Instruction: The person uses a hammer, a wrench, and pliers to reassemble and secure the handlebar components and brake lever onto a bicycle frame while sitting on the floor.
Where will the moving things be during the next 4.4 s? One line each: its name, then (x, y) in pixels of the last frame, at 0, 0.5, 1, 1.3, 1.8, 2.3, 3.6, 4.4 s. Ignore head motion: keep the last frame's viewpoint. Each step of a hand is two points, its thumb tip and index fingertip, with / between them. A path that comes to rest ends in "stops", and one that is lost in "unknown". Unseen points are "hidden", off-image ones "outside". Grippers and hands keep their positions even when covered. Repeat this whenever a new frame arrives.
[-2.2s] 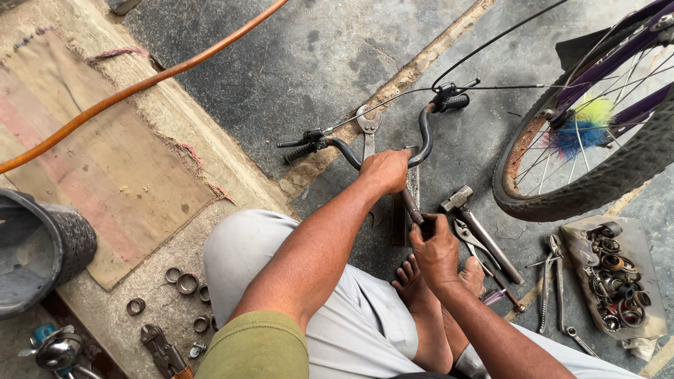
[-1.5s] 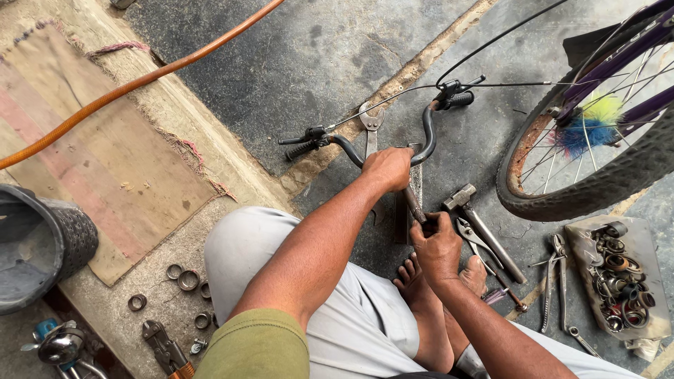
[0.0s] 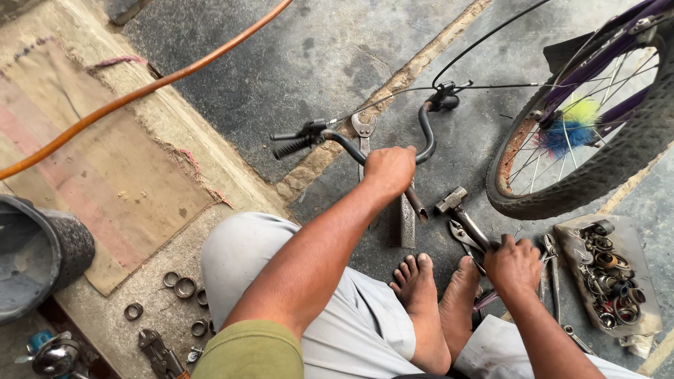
black bicycle handlebar with stem and brake levers: (406, 162) (400, 162) (399, 158) (399, 155) (402, 155) (401, 155) (391, 157) (392, 158)
steel hammer: (476, 234) (477, 229) (451, 252) (449, 251) (447, 253) (446, 249) (448, 273) (448, 273)
small rusty stem wedge nut: (475, 230) (525, 239) (525, 239) (525, 239) (525, 239) (525, 239) (515, 238) (495, 230)
left hand: (404, 169)/(402, 163) (401, 161)/(402, 159) (403, 160)/(402, 158) (402, 157)/(403, 157) (403, 154)/(403, 156) (404, 154)/(403, 154) (402, 173)/(393, 154) (403, 173)/(392, 157)
right hand: (487, 246)/(500, 235) (466, 221)/(477, 217) (427, 249)/(440, 241) (426, 249)/(438, 242) (424, 254)/(436, 246) (424, 248)/(435, 239) (501, 245)/(507, 241) (484, 230)/(485, 230)

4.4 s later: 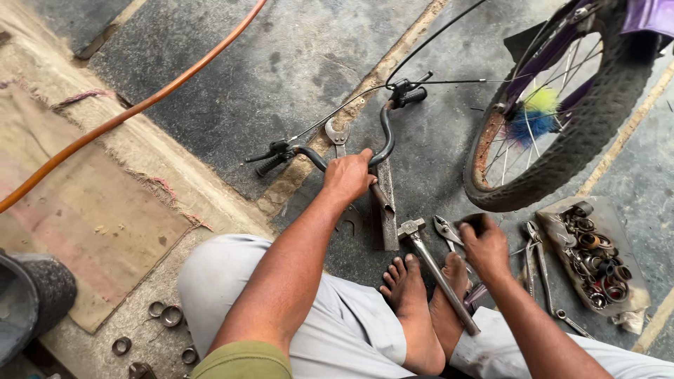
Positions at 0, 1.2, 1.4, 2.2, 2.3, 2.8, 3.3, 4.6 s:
steel hammer: (438, 274) (438, 274) (438, 274) (438, 274) (438, 274) (438, 274) (436, 271) (424, 225)
small rusty stem wedge nut: (471, 224) (397, 219) (397, 218) (396, 218) (396, 218) (417, 220) hidden hidden
left hand: (375, 179)/(363, 165) (375, 178)/(363, 165) (375, 178)/(363, 166) (376, 177)/(364, 166) (376, 177)/(364, 166) (376, 177)/(364, 166) (375, 167)/(365, 155) (372, 164)/(361, 155)
right hand: (463, 225)/(465, 224) (388, 217)/(399, 210) (387, 218)/(399, 212) (386, 218)/(398, 212) (386, 217)/(397, 212) (409, 220)/(419, 216) (414, 250)/(428, 241) (412, 202)/(421, 202)

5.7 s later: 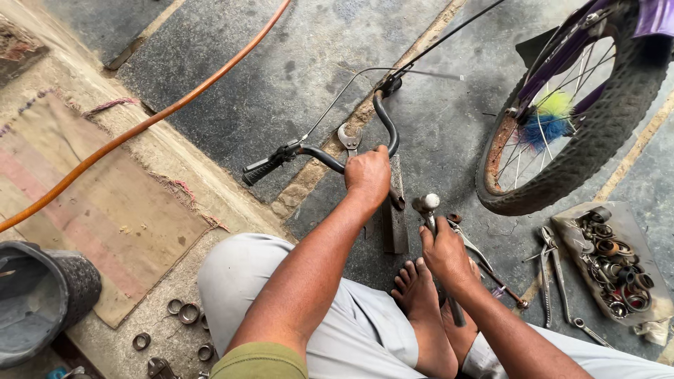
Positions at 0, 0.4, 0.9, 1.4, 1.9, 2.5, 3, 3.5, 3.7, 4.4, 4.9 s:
steel hammer: (441, 254) (445, 240) (440, 236) (444, 241) (457, 253) (451, 262) (451, 293) (426, 301) stops
small rusty stem wedge nut: (454, 219) (454, 219) (454, 219) (454, 219) (454, 219) (454, 219) (454, 219) (462, 212) (437, 220) (395, 221) (400, 221)
left hand: (378, 161)/(377, 160) (379, 162)/(378, 161) (378, 162)/(378, 162) (379, 161)/(378, 163) (379, 158)/(378, 158) (378, 160)/(378, 162) (389, 175)/(377, 162) (388, 180)/(375, 167) stops
right hand: (423, 228)/(434, 229) (419, 233)/(426, 226) (415, 228)/(425, 223) (418, 225)/(429, 220) (432, 229)/(443, 225) (424, 237)/(431, 237) (435, 255)/(447, 262) (455, 217)/(460, 210) (429, 219)/(427, 212) (390, 231)/(398, 216) (361, 235)/(359, 226)

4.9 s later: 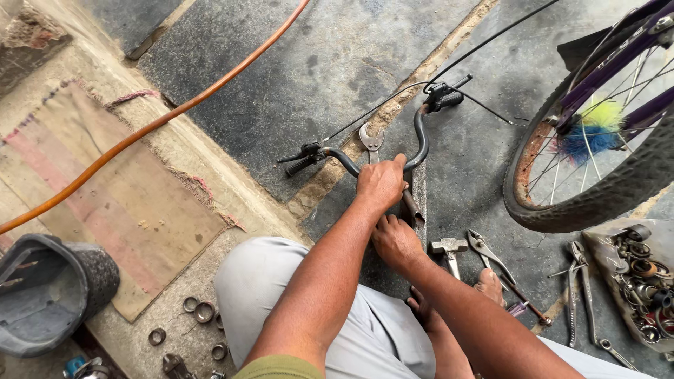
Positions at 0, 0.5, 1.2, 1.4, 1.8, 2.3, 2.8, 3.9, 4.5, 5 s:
steel hammer: (456, 276) (456, 276) (456, 276) (456, 276) (456, 276) (456, 276) (456, 276) (456, 276) (468, 296) (452, 248)
small rusty stem wedge nut: (425, 233) (431, 233) (421, 223) (422, 224) (455, 245) (440, 237) (428, 231) (467, 222) stops
right hand: (377, 239)/(375, 230) (419, 232)/(430, 219) (414, 227)/(426, 210) (413, 228)/(428, 205) (441, 249)/(460, 224) (421, 238)/(437, 226) (419, 232)/(431, 228) (457, 225)/(468, 221) (447, 252)/(458, 253) (430, 219)/(440, 213)

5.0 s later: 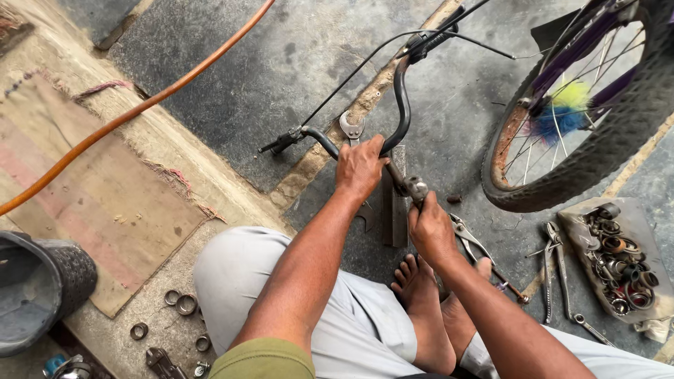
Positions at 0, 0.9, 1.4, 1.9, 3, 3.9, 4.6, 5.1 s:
steel hammer: (436, 234) (431, 237) (429, 248) (426, 244) (409, 245) (420, 254) (421, 247) (415, 249)
left hand: (387, 161)/(378, 153) (388, 161)/(378, 154) (387, 160)/(376, 152) (387, 162)/(375, 153) (378, 150)/(377, 151) stops

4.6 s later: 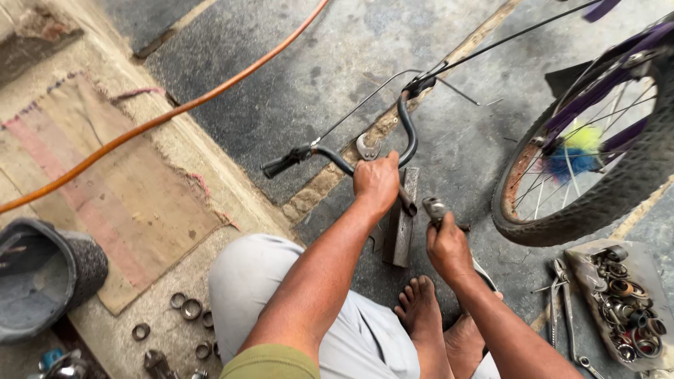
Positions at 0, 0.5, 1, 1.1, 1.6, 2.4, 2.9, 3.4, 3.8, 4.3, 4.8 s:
steel hammer: (450, 246) (446, 245) (438, 237) (437, 237) (437, 240) (448, 246) (457, 301) stops
small rusty stem wedge nut: (464, 227) (464, 227) (464, 227) (464, 227) (464, 227) (464, 227) (464, 227) (469, 220) (426, 220) (416, 217) (412, 218)
left hand: (391, 162)/(391, 163) (393, 163)/(392, 164) (393, 162)/(392, 163) (393, 163)/(392, 164) (391, 167)/(390, 166) (390, 161)/(389, 164) (399, 176)/(388, 164) (399, 184)/(387, 170) stops
right hand: (431, 222)/(441, 213) (429, 228)/(438, 218) (428, 223)/(437, 216) (428, 224)/(437, 215) (428, 227)/(436, 217) (427, 226)/(436, 221) (425, 264)/(429, 273) (465, 230)/(471, 213) (415, 228)/(427, 220) (404, 226)/(418, 224) (402, 226)/(417, 224)

